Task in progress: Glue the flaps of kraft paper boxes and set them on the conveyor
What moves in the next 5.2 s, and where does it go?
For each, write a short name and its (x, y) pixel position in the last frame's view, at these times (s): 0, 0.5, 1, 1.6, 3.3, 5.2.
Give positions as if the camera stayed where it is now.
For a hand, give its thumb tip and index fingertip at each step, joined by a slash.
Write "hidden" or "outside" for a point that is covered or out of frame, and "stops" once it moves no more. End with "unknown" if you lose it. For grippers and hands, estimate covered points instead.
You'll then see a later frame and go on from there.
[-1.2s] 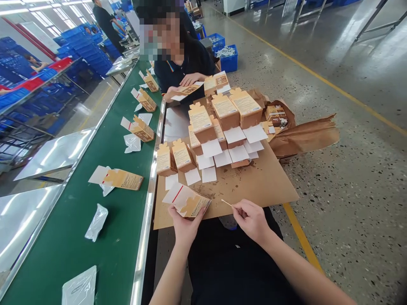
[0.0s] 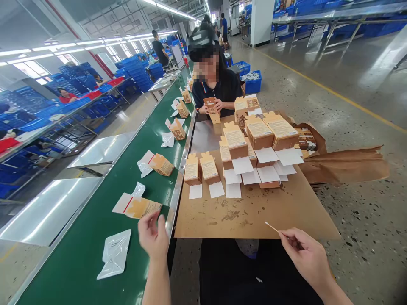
cotton glue swab: (272, 227) (277, 229) (234, 234) (251, 228) (269, 228) (273, 230)
kraft paper box: (193, 169) (184, 179) (211, 205) (220, 216) (181, 146) (181, 146)
kraft paper box: hidden hidden (190, 160) (190, 160) (181, 178) hidden
left hand: (160, 210)/(149, 211) (187, 182)/(185, 182) (215, 212)/(201, 203) (224, 226)/(204, 214) (183, 183)/(182, 181) unknown
right hand: (278, 230)/(278, 241) (286, 234)/(285, 244) (241, 236)/(240, 247) (259, 233)/(258, 245) (277, 232)/(274, 242) (280, 234)/(279, 243)

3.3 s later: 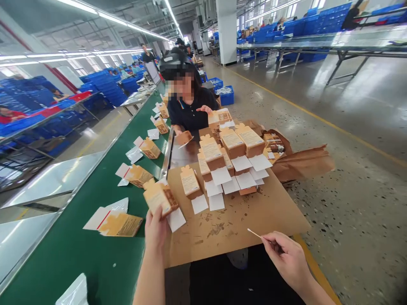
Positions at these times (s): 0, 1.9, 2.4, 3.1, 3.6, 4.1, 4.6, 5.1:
cotton glue swab: (255, 234) (259, 234) (270, 227) (267, 208) (266, 196) (220, 241) (237, 235) (244, 237)
kraft paper box: (160, 198) hidden (140, 179) stops
kraft paper box: hidden (170, 189) (170, 189) (166, 227) (190, 225) (195, 221) (198, 227) (195, 229)
right hand: (262, 236)/(261, 247) (265, 238)/(266, 247) (276, 230)/(278, 237) (261, 189)/(260, 196) (273, 200)/(270, 208) (226, 242)/(228, 256) (244, 239)/(245, 251) (254, 241)/(255, 255)

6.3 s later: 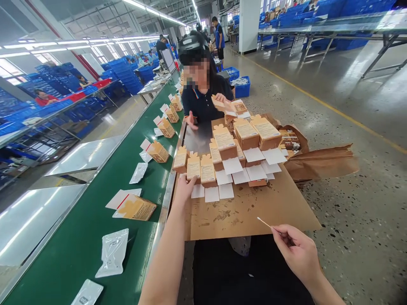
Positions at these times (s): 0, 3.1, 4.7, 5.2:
cotton glue swab: (265, 223) hidden (250, 230) (255, 236)
kraft paper box: (193, 168) (158, 179) stops
kraft paper box: hidden (183, 162) (218, 213) (218, 217)
left hand: (197, 176)/(191, 177) (166, 181)/(163, 180) (226, 224)/(211, 209) (229, 227)/(215, 217)

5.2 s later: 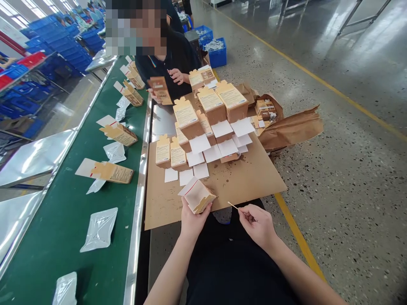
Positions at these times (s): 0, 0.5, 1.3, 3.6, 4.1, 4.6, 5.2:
cotton glue swab: (233, 206) (234, 203) (238, 193) (236, 199) (240, 196) (234, 193) (250, 191)
kraft paper box: (198, 197) (92, 233) (101, 159) stops
kraft paper box: hidden (153, 154) hidden (198, 196) (99, 231) (51, 225) (51, 225)
kraft paper box: hidden hidden hidden (145, 154) (145, 154) (145, 154) (127, 187)
left hand: (211, 203)/(197, 197) (131, 226)/(95, 239) unknown
right hand: (240, 210)/(241, 220) (241, 206)/(242, 214) (244, 194)/(247, 202) (243, 202)/(240, 211) (246, 199)/(246, 205) (240, 196)/(241, 203) (257, 195)/(257, 201)

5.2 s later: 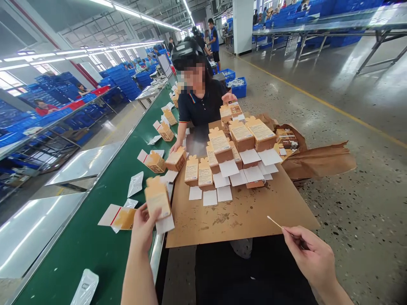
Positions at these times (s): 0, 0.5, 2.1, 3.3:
cotton glue swab: (275, 222) (236, 232) (259, 232) (267, 228)
kraft paper box: (157, 199) (205, 212) (154, 231) (155, 165)
kraft paper box: (176, 158) (176, 158) (176, 158) (174, 183)
left hand: (158, 204)/(151, 202) (215, 215)/(204, 206) (172, 227)/(155, 223) (174, 192)/(168, 194)
right hand: (284, 229)/(283, 236) (242, 233)/(239, 244) (266, 237)/(267, 249) (275, 236)/(276, 245)

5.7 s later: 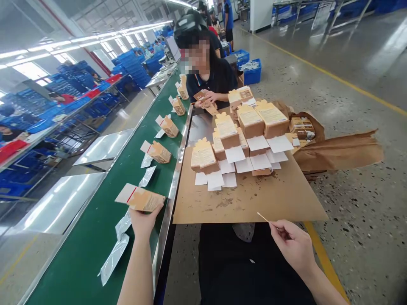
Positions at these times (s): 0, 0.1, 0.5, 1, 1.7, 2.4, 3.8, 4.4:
cotton glue swab: (263, 218) (260, 214) (272, 214) (285, 191) (274, 172) (227, 219) (248, 212) (266, 211)
kraft paper box: (145, 200) (144, 197) (148, 183) stops
kraft paper box: (205, 155) (205, 155) (205, 155) (203, 173) (201, 201) (202, 201) (142, 200) (145, 190)
left hand: (162, 203)/(146, 202) (161, 200)/(141, 199) (174, 190)/(167, 187) unknown
right hand: (269, 222)/(270, 231) (267, 219)/(268, 228) (279, 219)/(278, 227) (288, 195)/(286, 203) (277, 174)/(278, 179) (231, 222)/(232, 233) (255, 216)/(257, 227) (274, 216)/(274, 223)

